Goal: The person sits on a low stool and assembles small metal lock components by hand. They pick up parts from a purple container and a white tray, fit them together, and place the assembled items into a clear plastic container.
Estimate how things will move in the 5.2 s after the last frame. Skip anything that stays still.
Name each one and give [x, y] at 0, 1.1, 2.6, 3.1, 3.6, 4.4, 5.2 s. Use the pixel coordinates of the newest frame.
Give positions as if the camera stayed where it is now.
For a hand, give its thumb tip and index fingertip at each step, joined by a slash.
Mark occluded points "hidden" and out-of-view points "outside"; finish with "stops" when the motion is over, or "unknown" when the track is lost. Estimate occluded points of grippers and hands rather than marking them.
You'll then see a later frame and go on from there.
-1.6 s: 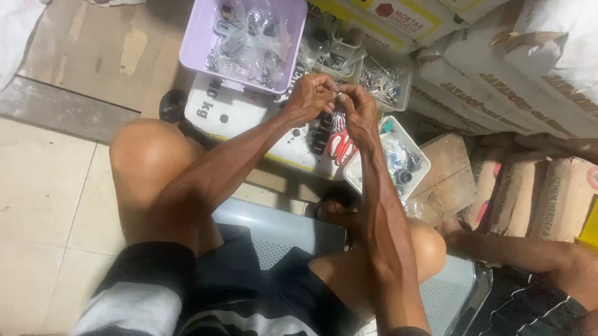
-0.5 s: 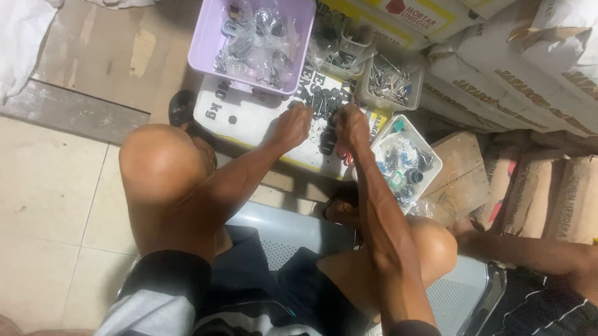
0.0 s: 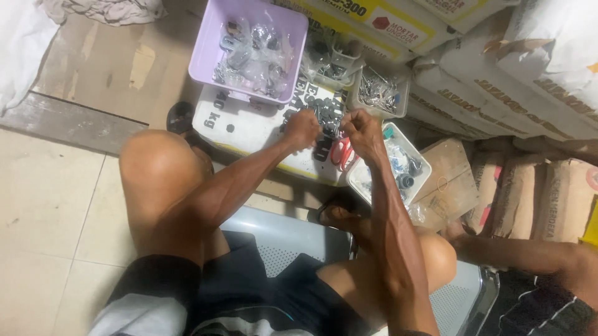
left hand: [318, 126]/[317, 135] [337, 107]/[339, 106] [301, 143]/[302, 141] [316, 106]/[321, 101] [320, 105]/[324, 101] [315, 110]/[317, 113] [284, 123]/[289, 121]
right hand: [345, 124]/[343, 123] [345, 124]/[344, 116] [333, 137]/[332, 133] [332, 118]/[333, 106] [331, 118]/[328, 111] [327, 118]/[329, 116] [332, 145]/[336, 138]

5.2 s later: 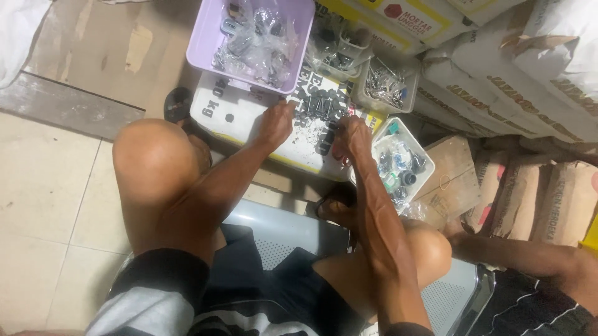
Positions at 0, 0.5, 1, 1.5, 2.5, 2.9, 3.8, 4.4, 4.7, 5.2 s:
small metal nail: hidden [350, 116] [353, 105] [341, 107] hidden hidden hidden hidden hidden hidden
small metal nail: hidden hidden hidden hidden hidden hidden [353, 120] [360, 100] [376, 110] [377, 97]
small dark round washer: hidden hidden hidden hidden hidden hidden hidden [345, 94] [361, 86] [364, 90]
left hand: [286, 113]/[292, 111] [290, 111]/[291, 112] [327, 108]/[332, 105] [324, 103]/[328, 98] [314, 115]/[316, 120] [298, 116]/[301, 115] [300, 120]/[298, 119] [339, 100]/[344, 97] [355, 88]/[361, 80] [364, 87]/[366, 86]
right hand: [336, 137]/[340, 131] [343, 123]/[342, 121] [356, 107]/[358, 101] [345, 116]/[344, 106] [342, 122]/[347, 119] [346, 137]/[346, 128] [351, 122]/[351, 127] [368, 107]/[365, 98] [381, 118]/[380, 110] [386, 100]/[384, 96]

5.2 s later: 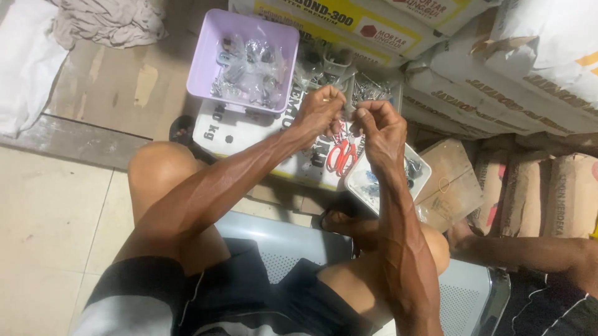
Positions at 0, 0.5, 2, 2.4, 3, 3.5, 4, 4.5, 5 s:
small metal nail: [353, 108] [360, 109] [358, 105] [358, 103] [353, 104] [339, 111] hidden hidden hidden
left hand: [343, 100]/[345, 100] [349, 102]/[349, 96] [345, 99]/[350, 95] [349, 98]/[350, 92] [348, 101]/[348, 93] [339, 110]/[346, 106] [294, 136]/[293, 132] [278, 136]/[277, 127] [284, 129]/[287, 132]
right hand: [361, 110]/[359, 107] [369, 110]/[367, 107] [368, 104]/[364, 103] [367, 104]/[363, 102] [360, 103]/[357, 103] [343, 109]/[343, 110] [340, 139]/[343, 134] [339, 140]/[344, 138] [343, 134]/[342, 137]

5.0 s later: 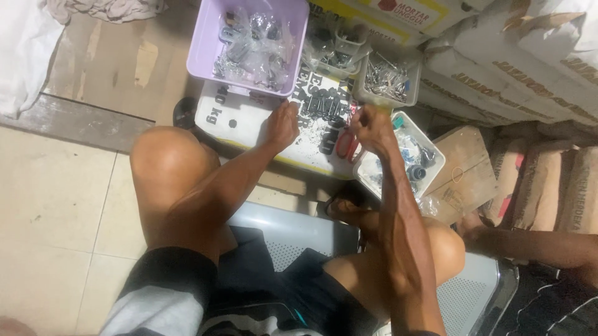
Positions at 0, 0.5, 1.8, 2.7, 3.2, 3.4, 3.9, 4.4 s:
small metal nail: [358, 114] [346, 104] hidden hidden hidden hidden hidden hidden
small metal nail: hidden hidden hidden hidden [357, 117] [356, 113] [330, 114] [334, 110]
left hand: [291, 113]/[294, 117] [332, 97]/[332, 91] [312, 109]/[317, 112] [292, 114]/[296, 112] [292, 105]/[294, 111] [296, 114]/[299, 114] [317, 100]/[321, 95] [325, 103]/[328, 99]
right hand: [353, 120]/[353, 123] [348, 114]/[351, 99] [330, 114]/[335, 112] [347, 136]/[349, 130] [355, 124]/[354, 125] [354, 123]/[352, 120] [334, 121]/[331, 112] [340, 117]/[336, 112]

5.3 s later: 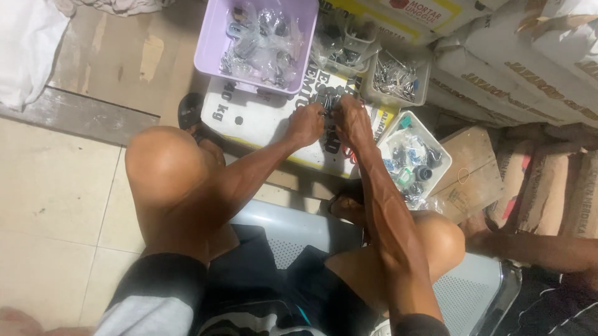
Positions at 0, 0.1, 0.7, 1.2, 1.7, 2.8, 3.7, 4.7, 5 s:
small metal nail: hidden hidden hidden hidden hidden [355, 119] [356, 121] [345, 109] [344, 112]
left hand: [321, 122]/[322, 124] [317, 122]/[315, 121] [296, 118]/[301, 108] [311, 103]/[316, 103] [328, 96]/[326, 99] [336, 98]/[338, 96] [336, 111]/[338, 109] [340, 100]/[340, 97] [340, 101]/[342, 98]
right hand: [332, 115]/[337, 114] [339, 115]/[342, 115] [357, 125]/[360, 112] [357, 132]/[360, 121] [362, 135]/[358, 118] [356, 130]/[349, 112] [354, 128]/[355, 124] [347, 113]/[344, 107] [349, 115]/[346, 109]

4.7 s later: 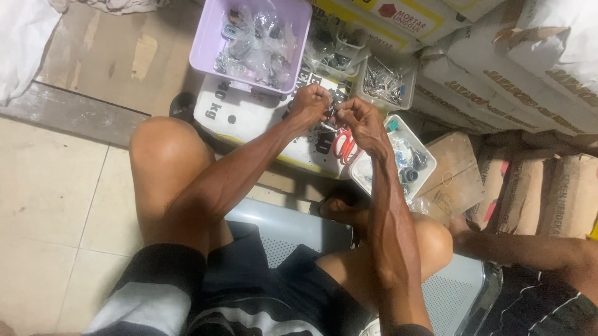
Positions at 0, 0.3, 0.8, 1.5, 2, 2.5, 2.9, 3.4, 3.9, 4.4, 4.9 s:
small metal nail: [335, 108] [335, 111] [338, 101] [338, 95] hidden hidden hidden hidden hidden hidden hidden
small metal nail: hidden hidden hidden hidden hidden hidden [330, 125] [344, 106] [345, 105] [341, 92] hidden
left hand: [331, 100]/[331, 98] [331, 102]/[333, 99] [330, 98]/[333, 95] [334, 96]/[339, 96] [310, 97]/[312, 102] [319, 97]/[318, 101] [322, 92]/[321, 97] [339, 95]/[340, 98] [340, 109]/[340, 111] [335, 87]/[337, 89] [330, 84]/[330, 87]
right hand: [338, 112]/[334, 107] [339, 114]/[337, 109] [342, 106]/[341, 101] [338, 100]/[337, 93] [337, 120]/[340, 114] [330, 136]/[328, 135] [330, 137]/[333, 132] [347, 112]/[344, 112] [347, 109]/[344, 109] [341, 100]/[343, 89] [341, 116]/[346, 114]

